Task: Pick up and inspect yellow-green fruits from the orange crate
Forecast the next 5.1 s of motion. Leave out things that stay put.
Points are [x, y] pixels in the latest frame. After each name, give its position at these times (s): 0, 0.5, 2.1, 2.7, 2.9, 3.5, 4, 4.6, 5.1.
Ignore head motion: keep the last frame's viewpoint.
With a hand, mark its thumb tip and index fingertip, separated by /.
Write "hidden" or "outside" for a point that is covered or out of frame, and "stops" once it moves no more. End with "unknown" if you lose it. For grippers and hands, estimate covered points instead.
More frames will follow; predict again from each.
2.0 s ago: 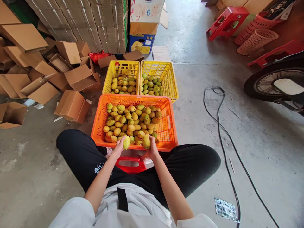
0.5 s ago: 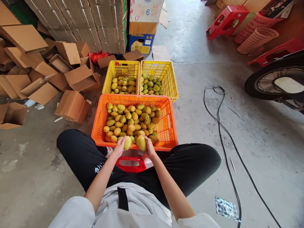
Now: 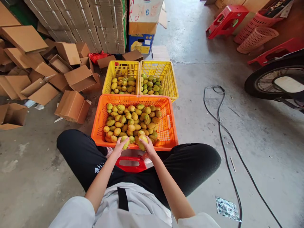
left hand: [129, 137]/[126, 138] [125, 135]/[126, 138] [123, 134]/[123, 136] [129, 137]/[124, 138] [128, 136]/[126, 137] [130, 138]/[127, 138] [129, 136]/[127, 136] [126, 134]/[126, 137] [126, 134]/[125, 137]
right hand: [139, 138]/[141, 137] [142, 136]/[140, 137] [144, 135]/[142, 137] [141, 136]/[140, 137] [143, 136]/[141, 137] [139, 136]/[140, 137] [138, 139]/[142, 136] [142, 136]/[140, 136] [141, 136]/[142, 135]

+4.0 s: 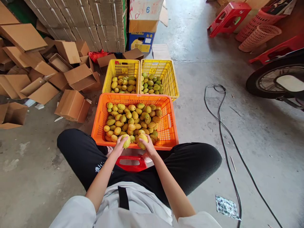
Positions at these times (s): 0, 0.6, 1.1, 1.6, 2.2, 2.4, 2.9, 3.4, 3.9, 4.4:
left hand: [129, 136]/[127, 136] [126, 133]/[126, 136] [126, 133]/[125, 136] [122, 133]/[127, 136] [125, 134]/[125, 136] [122, 133]/[127, 136] [122, 133]/[127, 136] [126, 134]/[122, 136] [122, 133]/[126, 135] [129, 137]/[125, 136]
right hand: [139, 138]/[142, 136] [143, 135]/[140, 135] [141, 136]/[142, 135] [146, 133]/[142, 135] [142, 135]/[143, 135] [146, 134]/[144, 136] [146, 133]/[142, 136] [140, 136]/[142, 136] stops

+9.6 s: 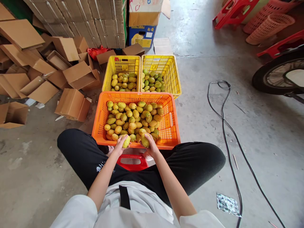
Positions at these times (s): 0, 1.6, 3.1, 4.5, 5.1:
left hand: [129, 134]/[127, 136] [129, 135]/[126, 136] [126, 134]/[124, 135] [129, 135]/[126, 135] [123, 133]/[128, 135]

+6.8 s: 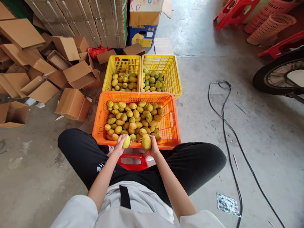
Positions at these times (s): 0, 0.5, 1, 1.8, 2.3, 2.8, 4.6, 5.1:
left hand: [128, 134]/[127, 135] [127, 134]/[127, 135] [123, 131]/[127, 135] [131, 137]/[126, 137] [130, 135]/[128, 137] [129, 133]/[129, 137] [125, 132]/[129, 136] [124, 131]/[128, 135]

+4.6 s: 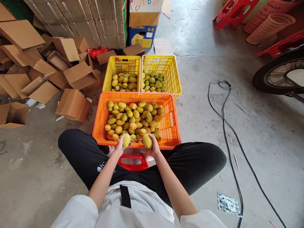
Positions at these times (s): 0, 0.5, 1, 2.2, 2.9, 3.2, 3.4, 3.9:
left hand: [125, 132]/[129, 136] [124, 132]/[128, 135] [125, 134]/[128, 137] [131, 136]/[126, 136] [122, 133]/[127, 135] [128, 134]/[126, 136] [130, 135]/[126, 136] [126, 133]/[127, 135]

